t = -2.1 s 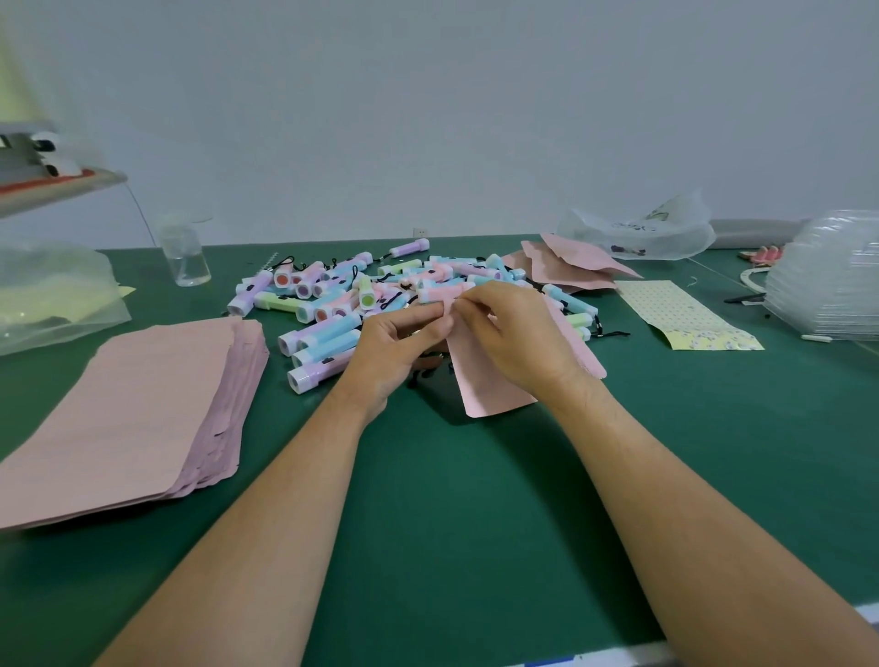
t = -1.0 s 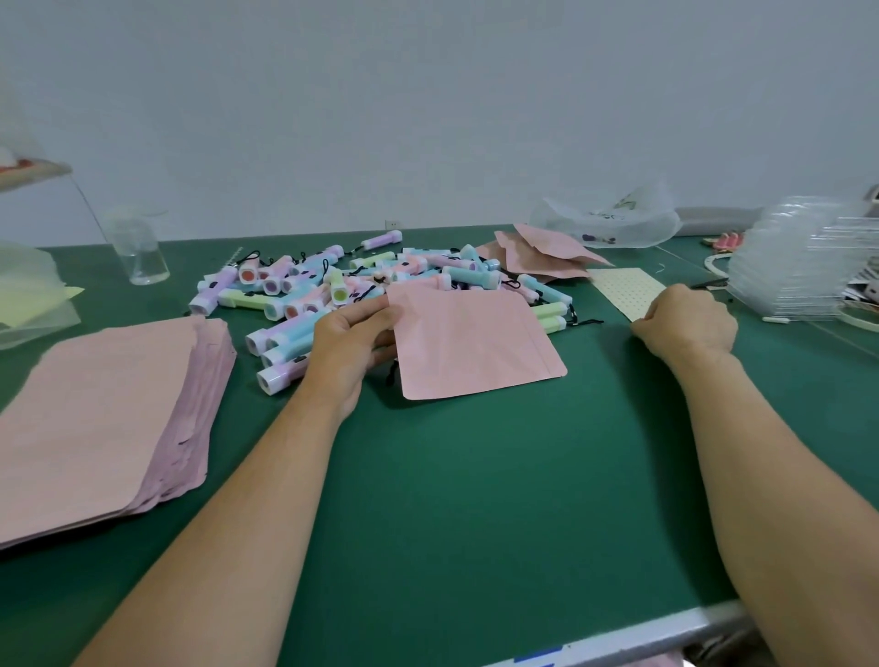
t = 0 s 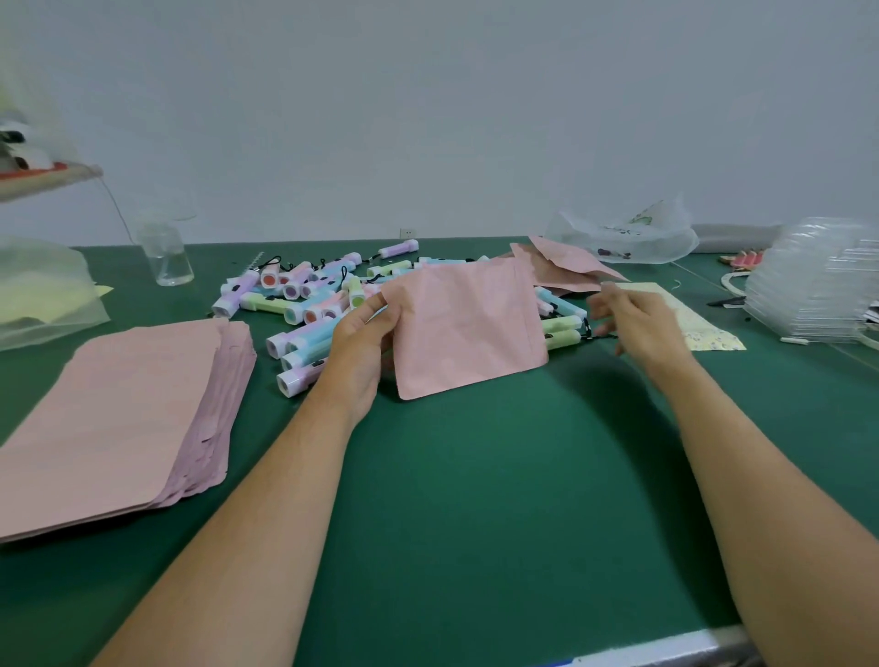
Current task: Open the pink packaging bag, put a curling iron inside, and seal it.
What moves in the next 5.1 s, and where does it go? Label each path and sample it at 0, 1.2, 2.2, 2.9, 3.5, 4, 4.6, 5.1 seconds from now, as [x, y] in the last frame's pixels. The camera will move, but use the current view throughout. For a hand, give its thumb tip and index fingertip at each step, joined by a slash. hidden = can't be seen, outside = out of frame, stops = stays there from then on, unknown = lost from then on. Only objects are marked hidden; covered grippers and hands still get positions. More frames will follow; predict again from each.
pink packaging bag: [467, 326] [477, 289] [433, 283] [419, 266] [441, 268] [441, 259] [457, 273] [457, 273]
left hand: [399, 307]/[409, 294] [457, 329]/[476, 333] [381, 308]/[376, 256] [374, 314]/[352, 282] [409, 296]/[412, 286] [426, 315]/[434, 312] [393, 319]/[405, 308] [398, 302]/[386, 282]
right hand: [610, 284]/[589, 307] [436, 308]/[471, 330] [463, 306]/[487, 336] [456, 323]/[467, 324] [483, 313]/[490, 327] [455, 310]/[448, 347] [483, 321]/[481, 303] [453, 303]/[464, 295]

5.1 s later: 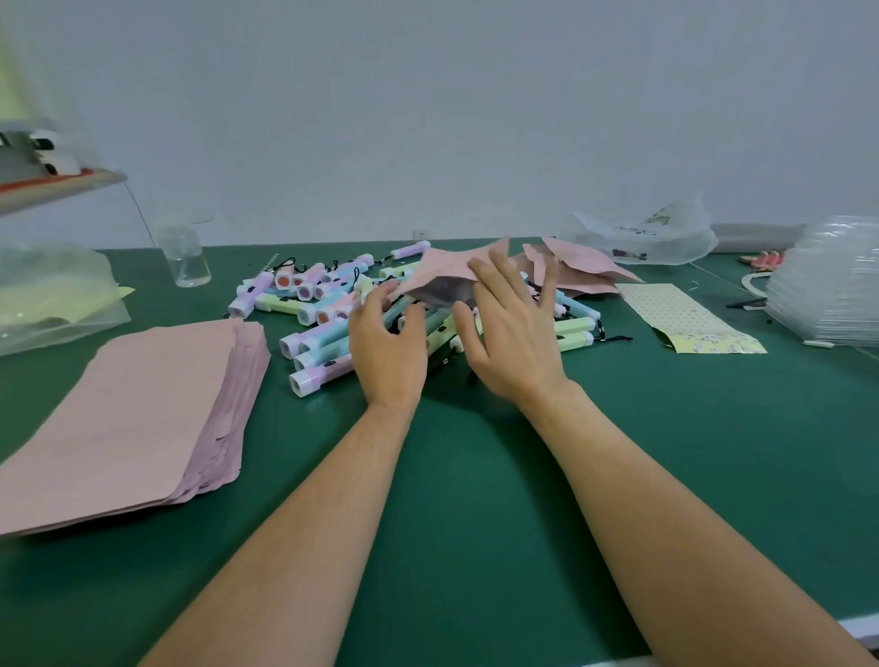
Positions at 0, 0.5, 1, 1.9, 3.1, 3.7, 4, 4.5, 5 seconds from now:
pink packaging bag: [453, 272] [451, 275] [431, 255] [467, 227] [492, 262] [445, 318] [434, 313] [435, 317] [371, 309]
left hand: [409, 303]/[397, 283] [430, 308]/[431, 292] [398, 296]/[409, 272] [470, 304]/[466, 281] [455, 263]/[449, 273] [427, 270]/[459, 290] [375, 268]/[450, 281] [399, 269]/[454, 277] [380, 291]/[391, 294]
right hand: [464, 304]/[475, 296] [473, 299]/[472, 311] [462, 347]/[436, 336] [483, 284]/[475, 263] [492, 317]/[471, 322] [442, 357]/[437, 340] [428, 348]/[421, 343] [427, 362]/[420, 343] [431, 367]/[385, 363]

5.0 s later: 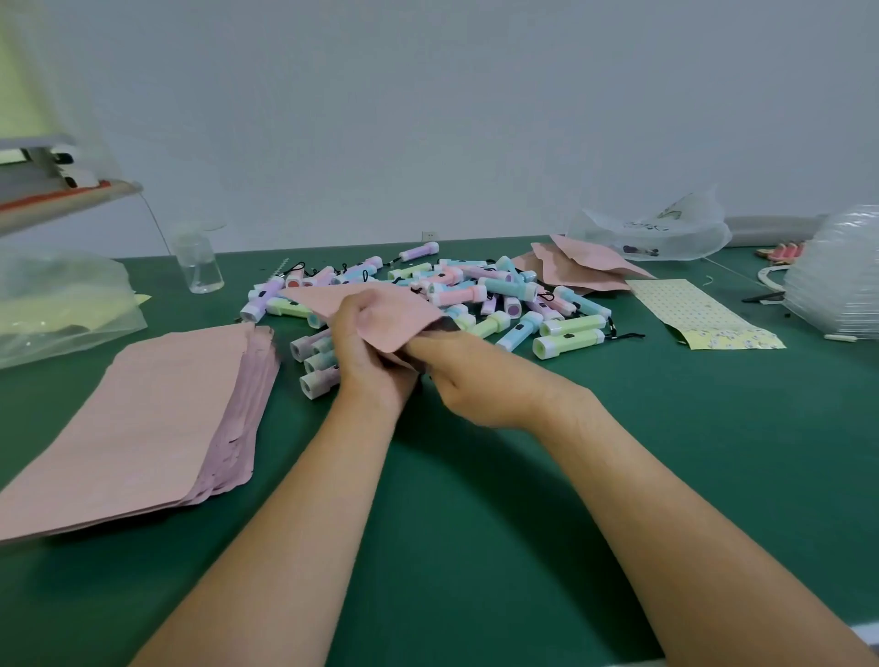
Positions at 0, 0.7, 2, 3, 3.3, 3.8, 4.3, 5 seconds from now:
pink packaging bag: [378, 312] [376, 316] [378, 319] [375, 321] [373, 321] [370, 315] [373, 310] [442, 317]
light green mini curling iron: [569, 341] [550, 345] [608, 283] [561, 299] [552, 296] [515, 290] [425, 300] hidden
left hand: [388, 294]/[399, 296] [335, 279]/[382, 283] [354, 289]/[382, 294] [356, 289]/[381, 294] [354, 288]/[381, 294] [340, 284]/[374, 283] [334, 291]/[393, 285] [435, 301]/[465, 298]
right hand: [439, 369]/[393, 365] [567, 344]/[549, 327] [585, 265]/[582, 266] [552, 263]/[566, 310] [552, 246]/[514, 291] [510, 271]/[499, 280] [434, 295]/[442, 289] [468, 332]/[485, 344]

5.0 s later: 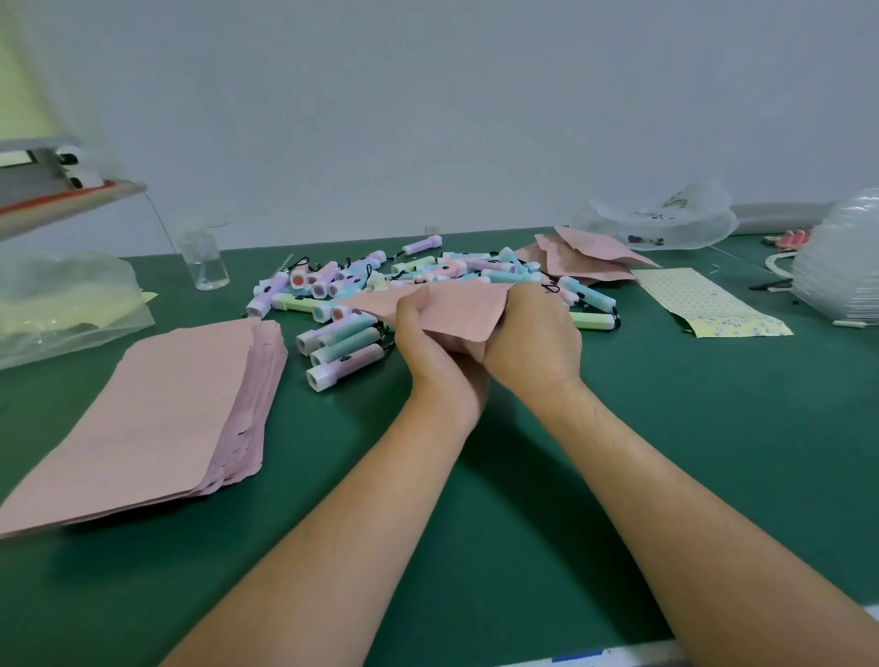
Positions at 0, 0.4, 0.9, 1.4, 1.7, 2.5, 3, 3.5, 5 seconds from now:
pink packaging bag: [446, 308] [402, 308] [421, 301] [447, 288] [523, 201] [473, 374] [483, 388] [478, 402] [451, 342]
left hand: [440, 292]/[469, 289] [384, 291]/[422, 285] [404, 289]/[446, 286] [410, 267]/[491, 283] [380, 271]/[458, 327] [444, 299]/[447, 311] [456, 310]/[460, 319] [471, 315]/[439, 295] [387, 292]/[366, 282]
right hand: [473, 323]/[489, 334] [468, 327]/[429, 309] [459, 352]/[436, 324] [518, 279]/[511, 262] [621, 189]/[609, 211] [525, 294]/[532, 322] [508, 304]/[512, 322] [495, 314]/[499, 334] [498, 325]/[503, 348]

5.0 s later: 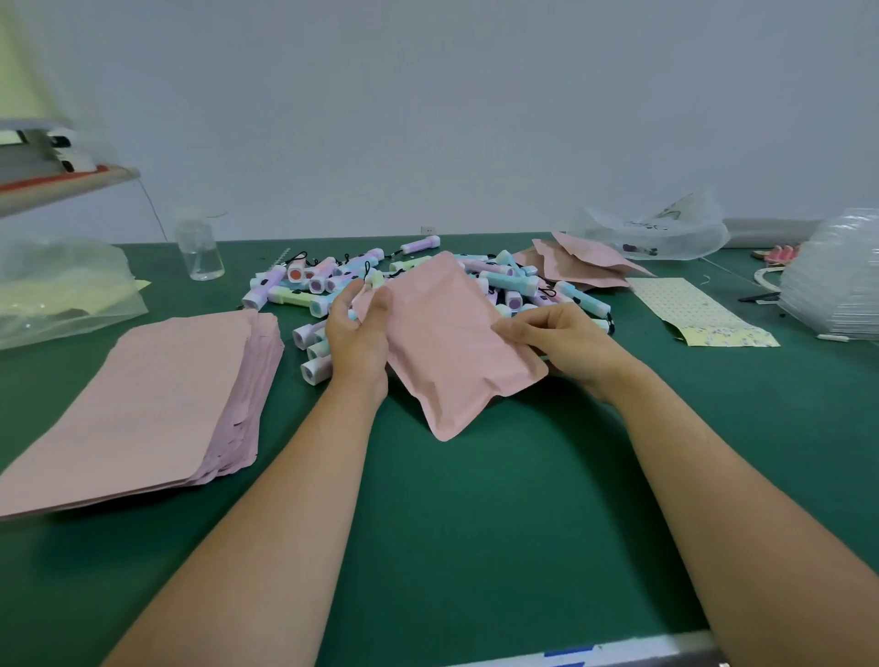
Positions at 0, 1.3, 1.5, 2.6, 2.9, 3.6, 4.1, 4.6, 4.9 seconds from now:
pink packaging bag: [449, 341] [478, 337] [477, 340] [480, 341] [480, 343] [484, 344] [489, 349] stops
left hand: [387, 289]/[366, 278] [461, 343]/[442, 308] [461, 344]/[441, 309] [464, 340]/[443, 303] [464, 342]/[443, 305] [473, 336]/[460, 311] [491, 328]/[444, 277] [489, 326]/[446, 279] [487, 333]/[434, 279]
right hand: [496, 326]/[500, 349] [674, 336]/[683, 340] [686, 334]/[693, 336] [666, 335]/[676, 335] [693, 332]/[698, 345] [493, 302]/[489, 321] [488, 309]/[479, 331] [534, 271]/[490, 316] [490, 316]/[479, 331]

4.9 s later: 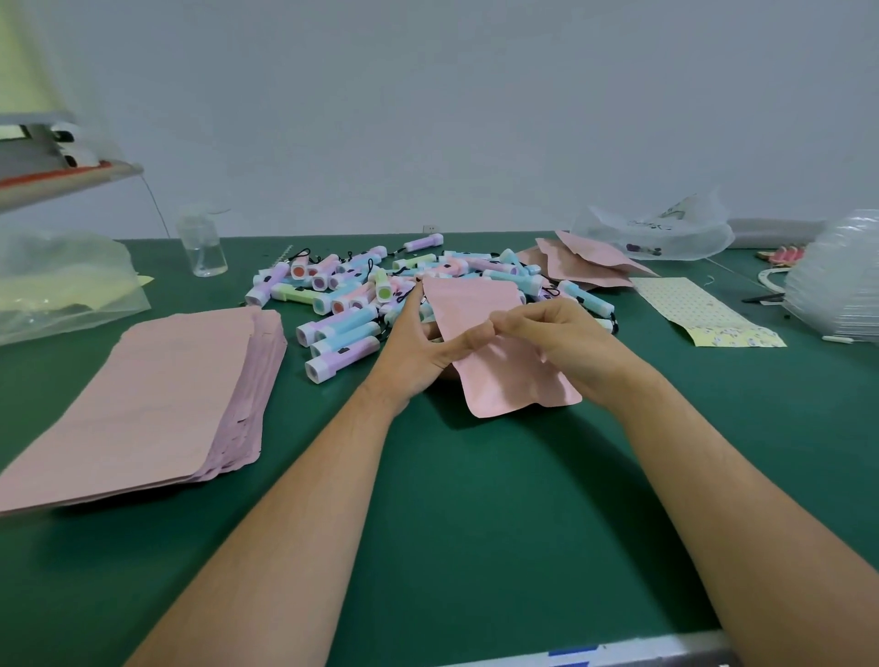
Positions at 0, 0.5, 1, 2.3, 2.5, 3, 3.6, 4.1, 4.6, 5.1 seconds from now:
pink packaging bag: [494, 349] [499, 351] [496, 349] [463, 301] [454, 287] [441, 271] [586, 211] [579, 241] stops
small round sticker: hidden hidden [489, 326] [470, 299] [463, 289] [447, 277] hidden hidden hidden hidden
left hand: [492, 332]/[438, 277] [497, 334]/[442, 277] [495, 339]/[445, 279] [467, 319]/[421, 284] [455, 306]/[426, 286] [441, 294]/[417, 277] [470, 296]/[449, 285] [458, 291]/[446, 284] [442, 302]/[424, 262] [283, 379]/[224, 335]
right hand: [495, 315]/[483, 330] [497, 319]/[486, 330] [497, 321]/[489, 336] [519, 316]/[521, 329] [523, 304]/[520, 322] [514, 309]/[503, 322] [590, 250]/[586, 261] [604, 228]/[605, 242] [560, 308]/[553, 309] [582, 338]/[565, 315]

